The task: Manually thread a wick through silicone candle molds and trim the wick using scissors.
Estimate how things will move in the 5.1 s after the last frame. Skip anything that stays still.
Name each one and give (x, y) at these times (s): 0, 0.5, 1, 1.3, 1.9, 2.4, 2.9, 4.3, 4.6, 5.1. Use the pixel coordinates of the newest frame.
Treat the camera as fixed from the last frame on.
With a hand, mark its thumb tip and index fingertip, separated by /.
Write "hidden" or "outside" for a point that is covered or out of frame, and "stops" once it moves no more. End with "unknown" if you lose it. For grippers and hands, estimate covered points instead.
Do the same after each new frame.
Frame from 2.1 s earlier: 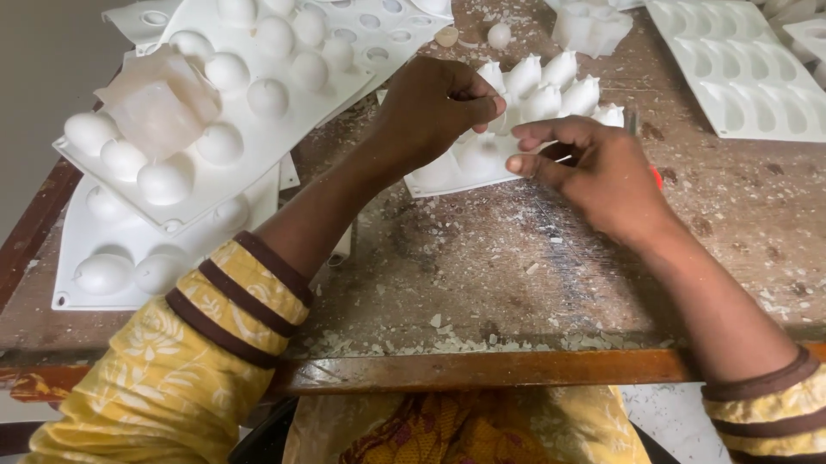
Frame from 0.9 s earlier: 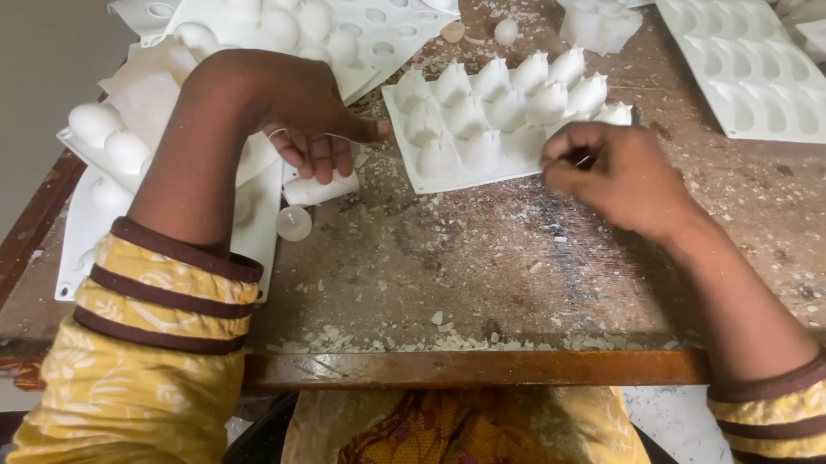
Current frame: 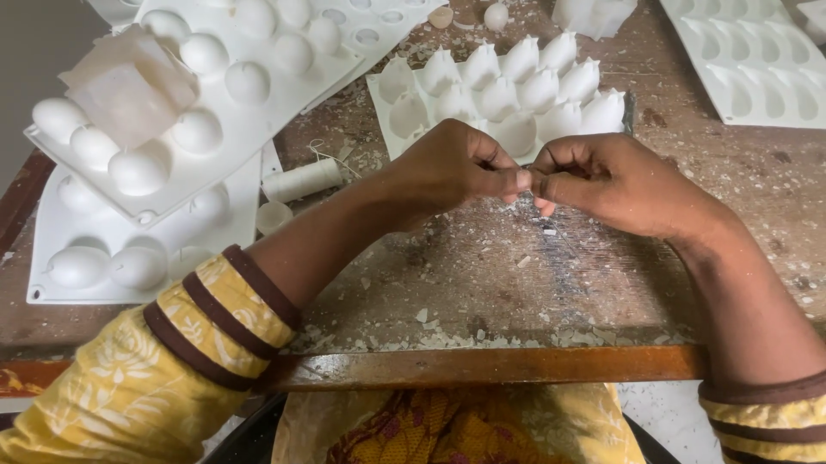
white wick strand: (527, 174) (533, 178) (513, 192) (508, 176) (506, 151) (496, 137) (516, 154) (502, 129) (499, 159) (500, 130)
long metal needle: (531, 204) (532, 211) (533, 217) (532, 234) (530, 156) (520, 154) (534, 160) (524, 161) stops
left hand: (526, 186)/(517, 189) (522, 187)/(512, 184) (507, 178)/(501, 197) (505, 167)/(499, 184) (492, 119)/(498, 125) (493, 127)/(502, 134) (520, 158)/(520, 159) (503, 134)/(502, 141) stops
right hand: (541, 192)/(534, 194) (575, 183)/(569, 178) (551, 212)/(529, 205) (555, 202)/(540, 200) (555, 179)/(546, 170) (542, 187)/(521, 169) (542, 162)/(538, 150) (531, 184)/(532, 180) stops

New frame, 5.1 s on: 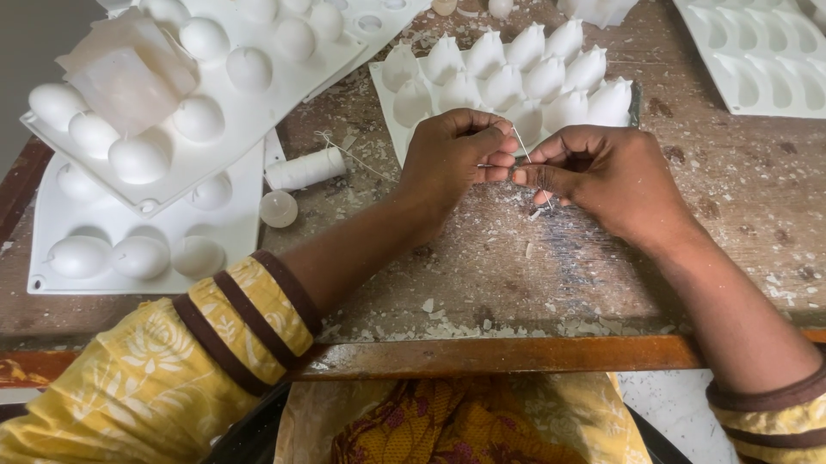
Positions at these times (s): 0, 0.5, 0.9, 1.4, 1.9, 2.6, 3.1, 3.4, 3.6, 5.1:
white wick strand: (503, 121) (503, 120) (502, 120) (502, 122) (503, 124) (507, 127) (494, 151) (488, 157) (504, 129) (493, 179)
long metal needle: (529, 157) (529, 158) (528, 158) (526, 158) (525, 158) (527, 157) (519, 157) (516, 152) (521, 148) (585, 105)
left hand: (502, 129)/(508, 132) (501, 130)/(506, 132) (500, 131)/(506, 132) (501, 132)/(507, 131) (504, 131)/(507, 130) (507, 129)/(510, 131) (505, 130)/(504, 127) (499, 121)/(497, 116) (507, 139)/(504, 127) (511, 144)/(514, 146)
right hand: (530, 177)/(534, 170) (533, 178)/(534, 168) (532, 178)/(533, 168) (533, 177)/(533, 169) (528, 178)/(532, 168) (531, 175)/(531, 167) (526, 176)/(525, 171) (532, 173)/(529, 169) (537, 167)/(533, 166) (543, 131)/(533, 126)

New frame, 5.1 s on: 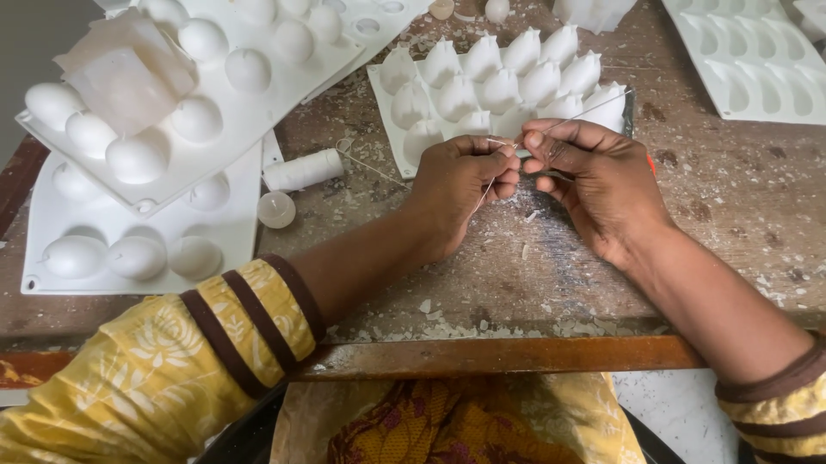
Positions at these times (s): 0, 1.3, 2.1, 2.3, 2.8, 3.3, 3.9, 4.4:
white tulip-shaped silicone mold: (496, 99) (496, 99) (502, 107) (502, 106) (503, 96) (511, 87) (502, 85) (494, 82)
white wick strand: (490, 184) (507, 150) (448, 202) (444, 200) (449, 201) (465, 197) (458, 199) (454, 211)
long metal needle: (581, 113) (559, 117) (530, 132) (511, 132) (493, 139) (491, 140) (488, 156) (486, 164)
left hand: (508, 151)/(511, 152) (525, 157)/(519, 157) (439, 88)/(381, 141) (436, 102)/(385, 128) (454, 72)/(433, 88) (480, 124)/(456, 103) (459, 103)/(442, 103) (458, 106)/(438, 99)
right hand: (539, 138)/(530, 133) (539, 140)/(532, 134) (522, 167)/(537, 124) (511, 164)/(525, 104) (492, 175)/(493, 119) (488, 177)/(493, 110) (494, 191)/(488, 143) (497, 193)/(485, 188)

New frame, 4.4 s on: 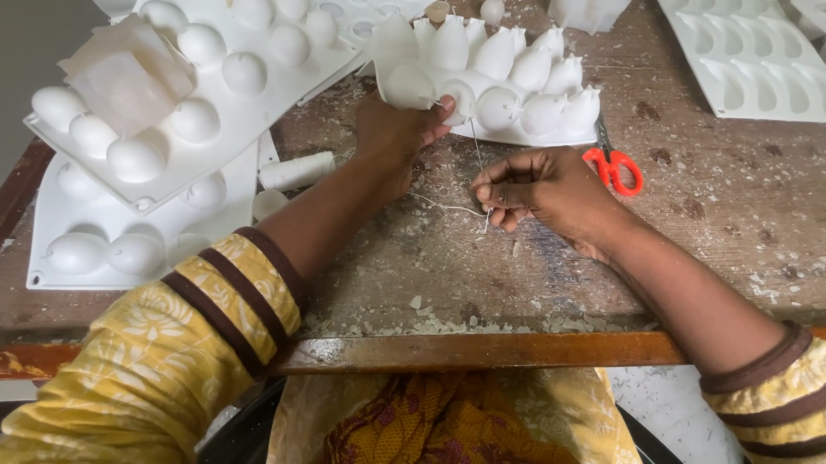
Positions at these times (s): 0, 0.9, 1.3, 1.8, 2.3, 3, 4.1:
white tulip-shaped silicone mold: (488, 80) (489, 77) (490, 81) (474, 88) (473, 90) (473, 91) (480, 88)
white wick strand: (449, 208) (454, 214) (458, 195) (459, 133) (457, 134) (453, 140) (443, 148)
long metal needle: (480, 161) (486, 159) (487, 149) (511, 87) (516, 80) (516, 86) hidden
left hand: (452, 103)/(434, 98) (457, 105)/(434, 89) (472, 115)/(444, 99) (454, 113)/(438, 110) (455, 114)/(438, 113) (458, 115)/(441, 122) (456, 102)/(449, 107)
right hand: (491, 189)/(480, 185) (499, 180)/(491, 177) (513, 149)/(498, 150) (528, 112)/(530, 95) (547, 100)/(549, 80) (537, 106)/(540, 79) (494, 152)/(477, 133)

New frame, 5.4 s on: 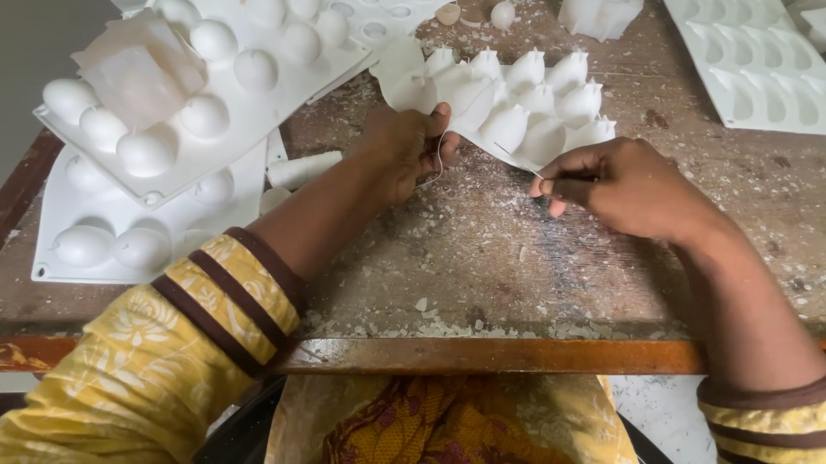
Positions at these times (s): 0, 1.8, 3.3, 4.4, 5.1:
white tulip-shaped silicone mold: (497, 103) (476, 128) stops
white wick strand: (440, 155) (454, 113) (450, 109) (521, 154) (507, 187)
long metal needle: (519, 160) (508, 265) stops
red-handled scissors: hidden hidden (514, 164) (661, 199) (661, 199)
left hand: (448, 109)/(441, 116) (456, 96)/(431, 91) (443, 87)/(439, 80) (506, 144)/(495, 149) (482, 198)/(473, 193)

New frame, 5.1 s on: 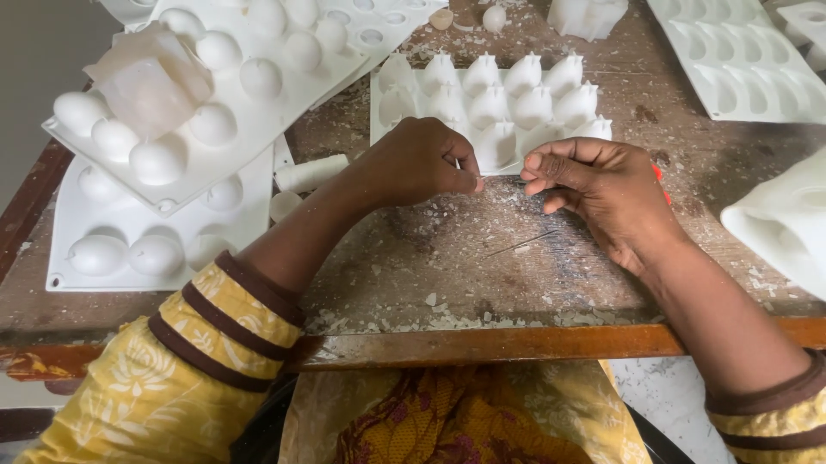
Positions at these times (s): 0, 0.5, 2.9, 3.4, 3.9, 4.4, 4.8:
white wick strand: (501, 179) (498, 159) (489, 183) (475, 160) (473, 157) (484, 161) (488, 162)
long metal needle: (523, 242) (523, 242) (523, 242) (523, 242) (523, 242) (488, 249) (498, 212)
white oval-cavity silicone mold: (785, 226) (785, 226) hidden hidden (783, 62) stops
left hand: (477, 191)/(468, 187) (527, 205)/(519, 157) (486, 169)/(484, 178) (470, 155)/(471, 165) (473, 153)/(471, 161) (483, 162)/(479, 170) (486, 165)/(483, 171)
right hand: (538, 165)/(533, 160) (519, 174)/(515, 170) unknown

